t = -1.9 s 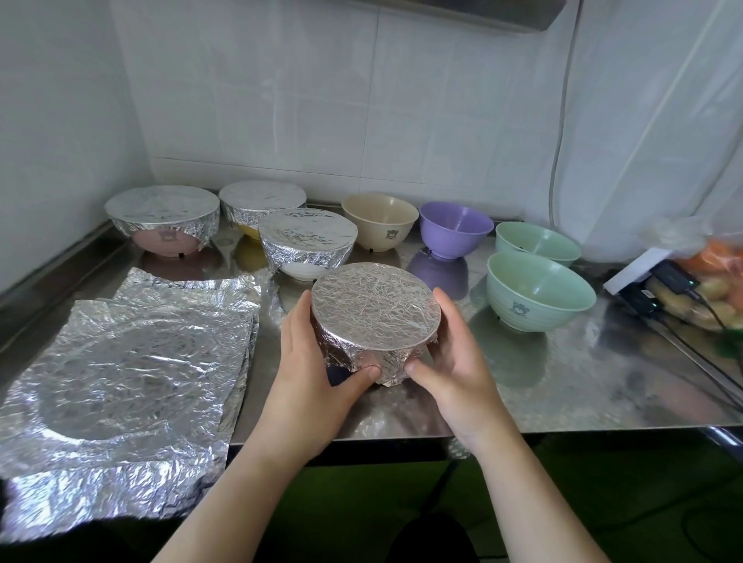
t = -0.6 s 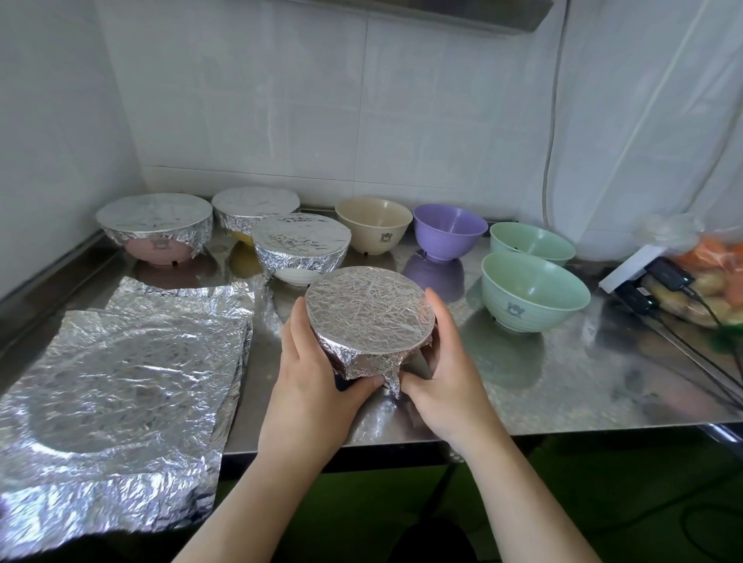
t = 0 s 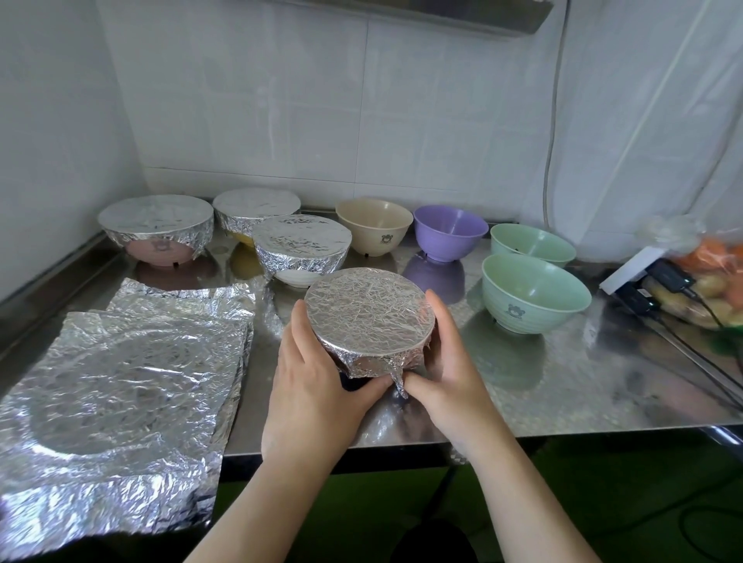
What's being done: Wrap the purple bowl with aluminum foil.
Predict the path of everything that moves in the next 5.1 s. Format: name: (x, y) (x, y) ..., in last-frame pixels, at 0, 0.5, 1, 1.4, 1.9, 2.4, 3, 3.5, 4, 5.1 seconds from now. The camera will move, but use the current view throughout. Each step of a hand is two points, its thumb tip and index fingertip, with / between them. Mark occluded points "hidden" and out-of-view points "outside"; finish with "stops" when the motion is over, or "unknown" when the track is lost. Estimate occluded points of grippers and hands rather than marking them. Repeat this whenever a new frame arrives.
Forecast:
left hand: (399, 379)/(304, 299) (397, 384)/(304, 301) (398, 399)/(308, 301) (398, 390)/(307, 299) (386, 382)/(310, 301) (377, 384)/(312, 297) (348, 384)/(305, 300) (347, 371)/(310, 305) (380, 357)/(315, 270) (366, 371)/(336, 290)
right hand: (405, 381)/(425, 297) (389, 389)/(422, 299) (370, 387)/(423, 295) (393, 379)/(424, 295) (399, 371)/(433, 292) (413, 377)/(416, 297) (426, 298)/(410, 295) (404, 347)/(436, 291) (392, 356)/(439, 290) (382, 373)/(447, 287)

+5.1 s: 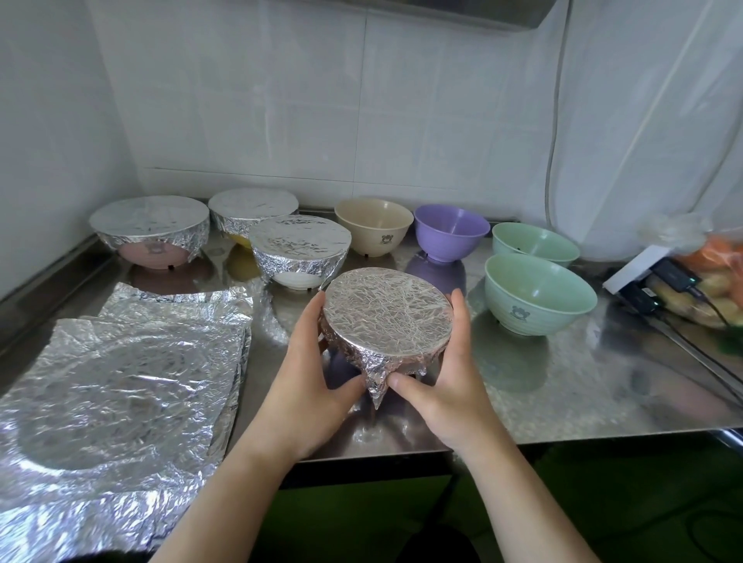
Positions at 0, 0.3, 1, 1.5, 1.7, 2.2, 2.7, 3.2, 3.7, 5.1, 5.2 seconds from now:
foil-covered purple bowl: (385, 330) (387, 330) (391, 329) (391, 327) (390, 327) (391, 327) (400, 326) (401, 326) (402, 332) (394, 330) (393, 331)
left hand: (368, 378)/(336, 294) (372, 381)/(340, 295) (379, 397)/(335, 295) (390, 373)/(331, 294) (385, 375)/(333, 300) (382, 373)/(333, 299) (354, 378)/(344, 300) (348, 360)/(336, 293) (353, 341)/(347, 309) (367, 368)/(332, 311) (370, 371)/(332, 312)
right hand: (384, 379)/(451, 290) (381, 379)/(451, 287) (366, 385)/(455, 283) (369, 378)/(465, 286) (375, 376)/(463, 294) (377, 377)/(446, 292) (430, 367)/(463, 303) (470, 338)/(470, 308) (455, 325)/(461, 296) (395, 375)/(454, 292) (392, 377)/(454, 290)

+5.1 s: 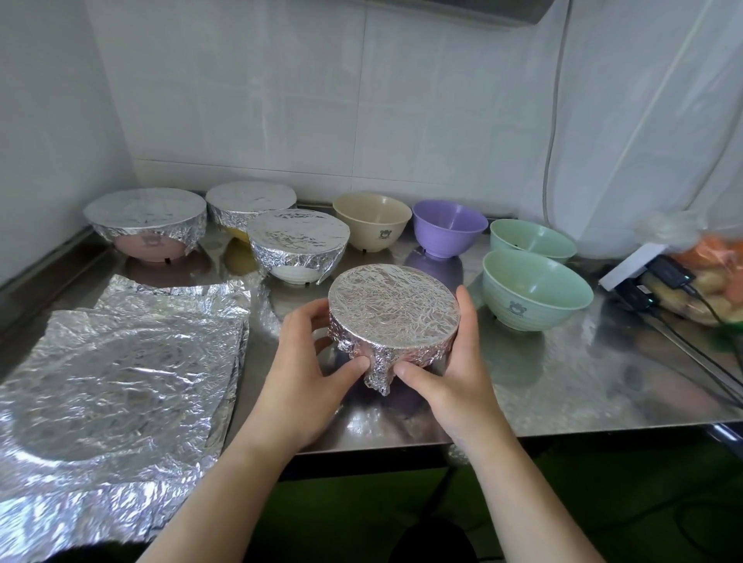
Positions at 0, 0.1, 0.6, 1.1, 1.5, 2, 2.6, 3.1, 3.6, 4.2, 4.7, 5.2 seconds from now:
left hand: (365, 362)/(331, 305) (368, 365)/(331, 305) (378, 371)/(332, 305) (390, 384)/(334, 303) (390, 380)/(328, 304) (386, 375)/(331, 294) (389, 374)/(331, 298) (369, 378)/(336, 308) (313, 283)/(315, 260) (327, 287)/(342, 262) (337, 279)/(329, 268) (358, 296)/(325, 271)
right hand: (393, 369)/(452, 287) (390, 370)/(453, 285) (379, 371)/(451, 283) (383, 366)/(452, 284) (385, 374)/(450, 285) (365, 361)/(449, 283) (369, 363)/(458, 285) (397, 352)/(453, 289) (464, 287)/(455, 267) (439, 286)/(428, 275) (429, 267)/(410, 264) (424, 272)/(411, 264)

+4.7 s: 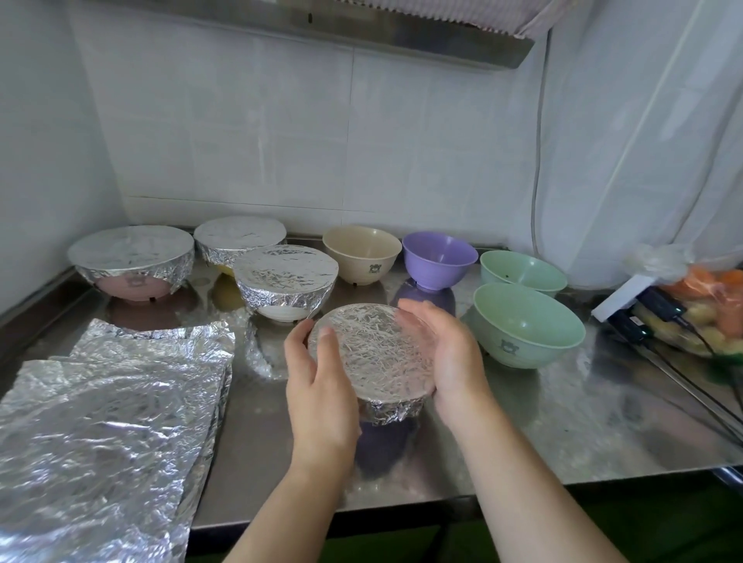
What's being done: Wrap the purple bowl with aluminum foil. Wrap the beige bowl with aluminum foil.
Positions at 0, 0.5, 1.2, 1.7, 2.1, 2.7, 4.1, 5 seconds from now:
foil-covered purple bowl: (373, 368) (374, 376) (375, 374) (372, 374) (369, 376) (382, 335) (372, 308) (372, 308)
beige bowl: (362, 254) (362, 254) (362, 254) (362, 254) (362, 254) (362, 254) (364, 249) (367, 231)
left hand: (320, 326)/(313, 313) (341, 344)/(309, 317) (310, 353)/(317, 322) (310, 342)/(325, 328) (305, 344)/(311, 347) (366, 333)/(346, 311) (329, 234)/(330, 244) (298, 201)/(300, 223)
right hand: (417, 308)/(397, 304) (411, 313)/(398, 304) (438, 339)/(425, 322) (435, 336)/(420, 322) (440, 352)/(418, 359) (420, 327)/(413, 322) (399, 249)/(385, 249) (440, 223)/(434, 240)

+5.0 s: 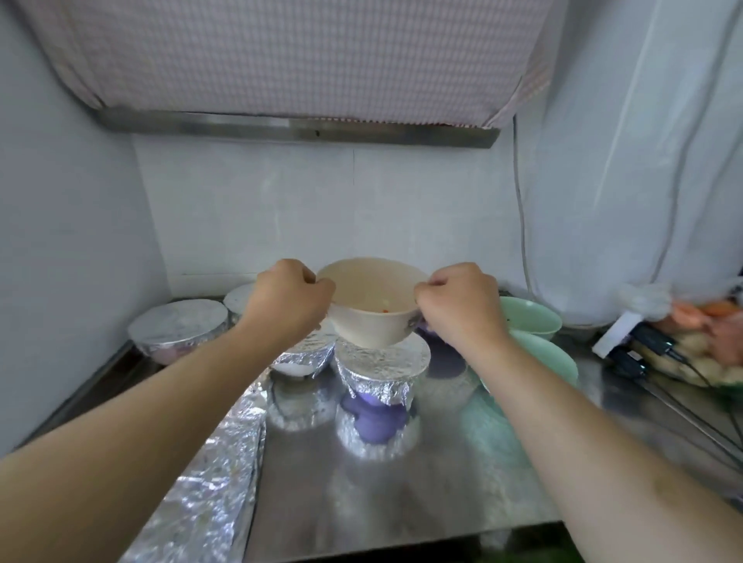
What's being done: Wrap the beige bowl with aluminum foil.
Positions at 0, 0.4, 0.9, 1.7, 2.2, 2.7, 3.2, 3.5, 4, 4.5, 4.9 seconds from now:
foil-covered purple bowl: (381, 371) (381, 371) (381, 371) (392, 341) (368, 308) stops
beige bowl: (373, 302) (354, 440) (362, 455) (353, 469) (353, 469) (353, 469) (361, 453) (371, 403) (374, 389) stops
left hand: (317, 286)/(319, 302) (276, 427)/(273, 450) (297, 410)/(285, 443) (381, 356)/(371, 375) (376, 323)/(376, 336) (335, 358)/(339, 365) (286, 452)/(298, 464) (313, 399)/(323, 413) (300, 382)/(308, 401) (178, 441)/(197, 407) (113, 447)/(91, 419)
right hand: (429, 294)/(427, 306) (420, 420)/(413, 433) (421, 430)/(417, 438) (416, 353)/(411, 360) (388, 318)/(382, 323) (382, 367)/(379, 370) (423, 448)/(394, 439) (431, 392)/(407, 386) (418, 361)/(422, 352) (236, 456)/(243, 442) (204, 477)/(231, 407)

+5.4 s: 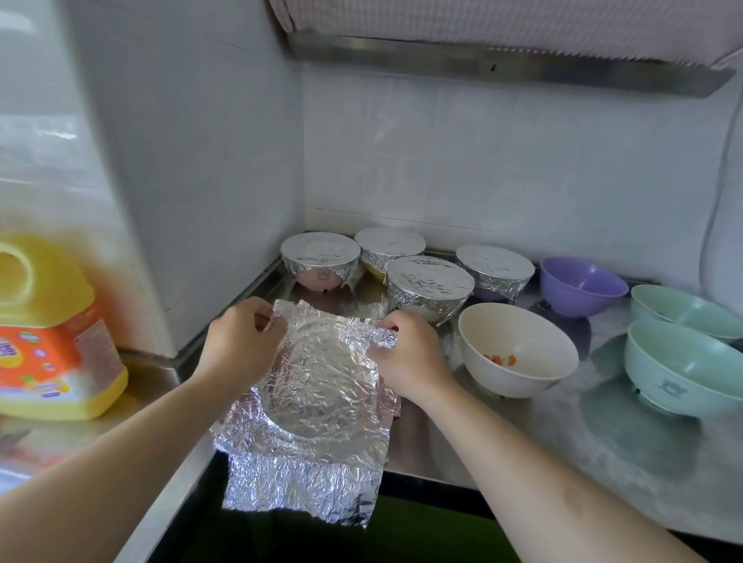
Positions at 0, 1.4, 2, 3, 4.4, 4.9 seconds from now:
aluminum foil sheet: (316, 383) (528, 361) (536, 377) (542, 383) (541, 386) (534, 386)
left hand: (282, 314)/(277, 323) (455, 314)/(448, 337) (448, 317)/(450, 353) (539, 368)/(524, 318) (526, 357)/(500, 337) (502, 340)/(505, 326)
right hand: (369, 348)/(378, 325) (573, 322)/(576, 349) (582, 339)/(589, 372) (528, 338)/(516, 344) (541, 358)/(534, 321) (520, 336)/(505, 320)

